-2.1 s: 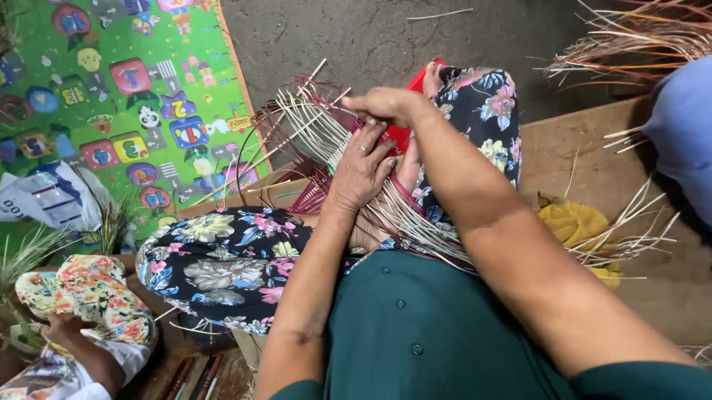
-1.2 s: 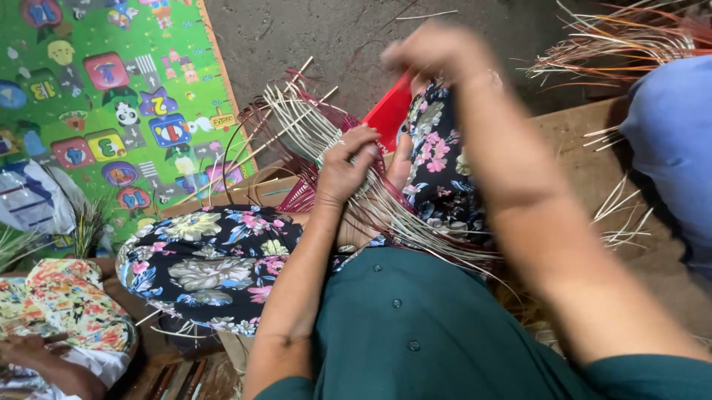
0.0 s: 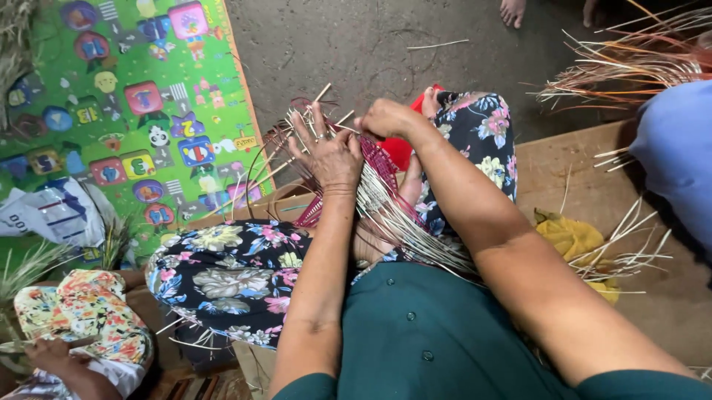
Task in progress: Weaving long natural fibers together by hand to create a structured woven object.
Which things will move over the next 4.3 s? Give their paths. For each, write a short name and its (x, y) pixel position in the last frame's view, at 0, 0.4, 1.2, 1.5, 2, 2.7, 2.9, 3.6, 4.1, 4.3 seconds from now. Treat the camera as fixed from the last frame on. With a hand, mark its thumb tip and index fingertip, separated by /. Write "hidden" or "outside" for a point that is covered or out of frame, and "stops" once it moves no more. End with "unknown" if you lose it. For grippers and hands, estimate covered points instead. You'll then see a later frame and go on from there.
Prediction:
maroon and cream woven fiber piece: (363, 180) (361, 180) (361, 177) (368, 183) (363, 180) (366, 179) (365, 179) (364, 181) (365, 182) (369, 198)
left hand: (354, 135)/(350, 136) (351, 131)/(335, 125) (361, 135)/(349, 131) (370, 139)/(359, 138) (353, 129)/(341, 139) (364, 138)/(354, 131) (349, 135)/(337, 137) (342, 131)/(328, 111) (357, 141)/(352, 139) (359, 143)/(349, 142)
right hand: (358, 123)/(369, 134) (355, 122)/(358, 130) outside outside/(350, 4) (351, 132)/(365, 137) outside outside/(384, 3) (358, 105)/(357, 111) (404, 8)/(391, 17) (292, 191)/(283, 191)

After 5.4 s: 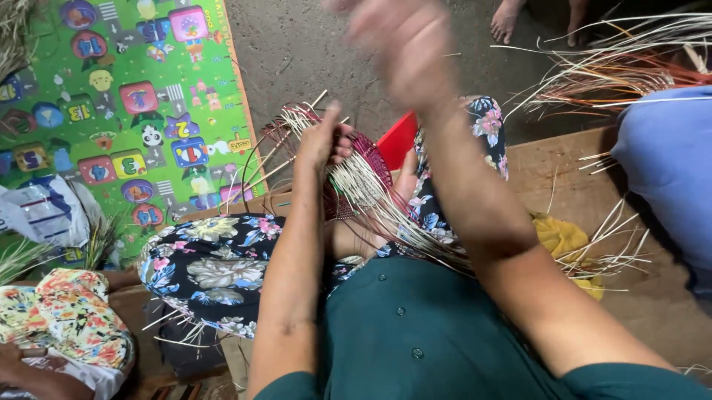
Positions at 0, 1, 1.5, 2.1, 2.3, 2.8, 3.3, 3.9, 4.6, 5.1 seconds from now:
maroon and cream woven fiber piece: (356, 180) (353, 167) (352, 168) (352, 167) (352, 168) (355, 163) (355, 166) (356, 165) (351, 163) (354, 156)
left hand: (335, 104)/(351, 132) (310, 192)/(311, 194) (313, 192)/(315, 190) (277, 172)/(295, 176) (281, 181)/(292, 182) (280, 180)/(274, 179) (311, 160)/(312, 168) (306, 189)/(307, 189) (113, 236)/(106, 235) (142, 268)/(142, 263)
right hand: (369, 35)/(350, 34) (371, 127)/(368, 125) (356, 129)/(357, 126) (358, 130)/(359, 127) (358, 129)/(360, 128) (359, 126)/(360, 123) (358, 125)/(359, 123) (358, 129)/(359, 126) (368, 121)/(372, 127) (368, 118)/(368, 119)

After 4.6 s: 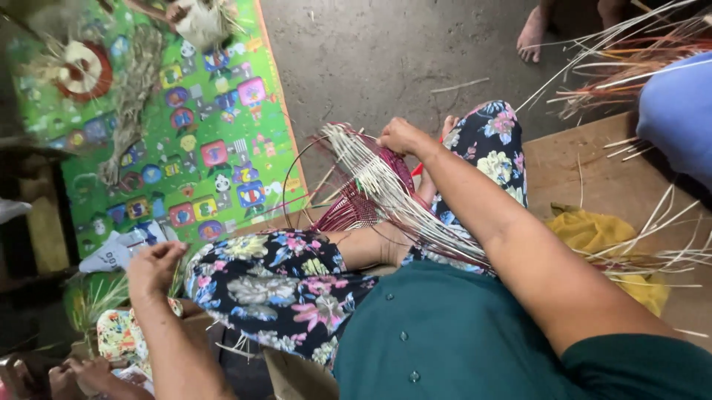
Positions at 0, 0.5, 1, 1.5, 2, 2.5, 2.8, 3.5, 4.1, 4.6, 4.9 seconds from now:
maroon and cream woven fiber piece: (372, 180) (373, 173) (378, 174) (384, 185) (387, 187) (387, 184) (387, 184) (386, 183) (368, 185) (359, 184) (382, 185)
left hand: (183, 248)/(178, 248) (203, 276)/(203, 273) (242, 295)/(242, 295) (206, 290)/(204, 289) (350, 195)/(342, 190) (358, 196)/(354, 196) (355, 197)/(352, 198) (346, 190)/(343, 190) (357, 192)/(353, 193) stops
right hand: (383, 142)/(387, 148) (381, 139)/(382, 141) (389, 140)/(389, 143) (398, 145)/(401, 143) (392, 147)/(401, 152) (390, 166)/(384, 149) (396, 163)/(390, 141) (408, 146)/(396, 139) (395, 194)/(362, 181) (391, 193)/(363, 162) unknown

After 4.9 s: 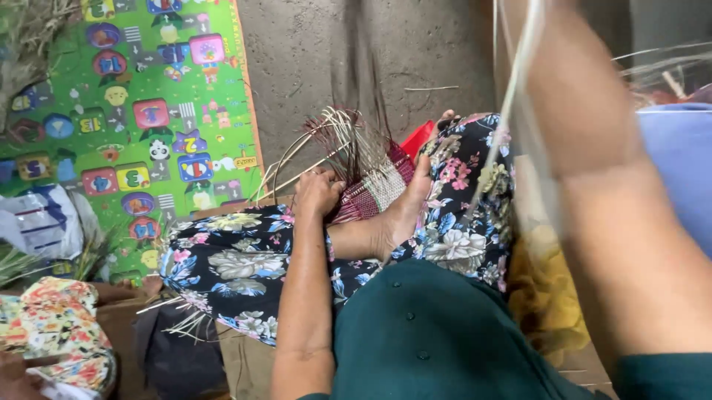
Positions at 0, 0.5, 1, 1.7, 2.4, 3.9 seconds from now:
maroon and cream woven fiber piece: (367, 180) (369, 175) (363, 174) (356, 175) stops

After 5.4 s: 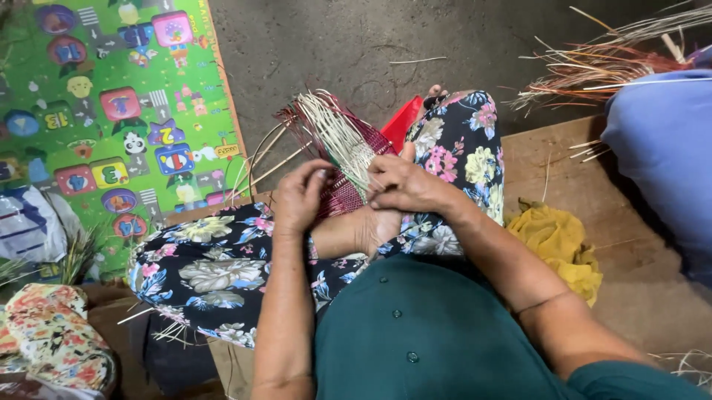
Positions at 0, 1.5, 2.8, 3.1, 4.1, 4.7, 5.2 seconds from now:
maroon and cream woven fiber piece: (349, 158) (341, 161) (335, 171) (334, 172) (332, 161) (337, 165) (339, 166)
left hand: (319, 176)/(330, 168) (319, 162)/(299, 153) (315, 181)/(311, 175) stops
right hand: (372, 204)/(376, 199) (355, 151)/(357, 152) (340, 163)/(336, 156) (339, 168)/(338, 162) (332, 177)/(333, 166) (319, 164)/(330, 157) (334, 179)/(339, 167)

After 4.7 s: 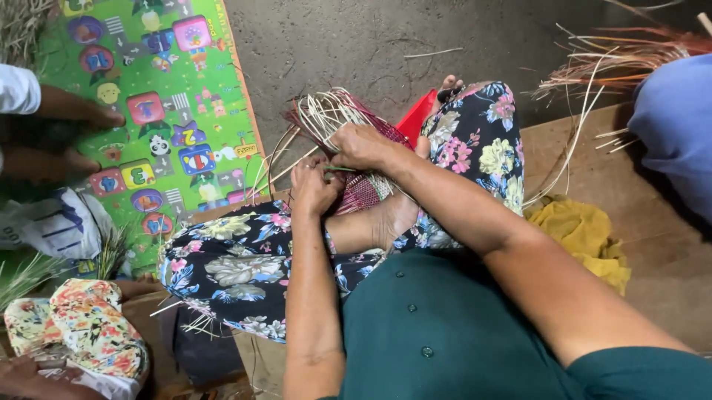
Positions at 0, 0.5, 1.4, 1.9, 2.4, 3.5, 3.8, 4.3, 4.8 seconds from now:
right hand: (334, 162)/(344, 155) (349, 177)/(354, 165) (344, 168)/(345, 160) (342, 159)/(350, 155) (353, 173)/(351, 161) (349, 161)/(355, 155) (355, 169)/(354, 162) (345, 158)/(353, 153) (353, 163)/(352, 155)

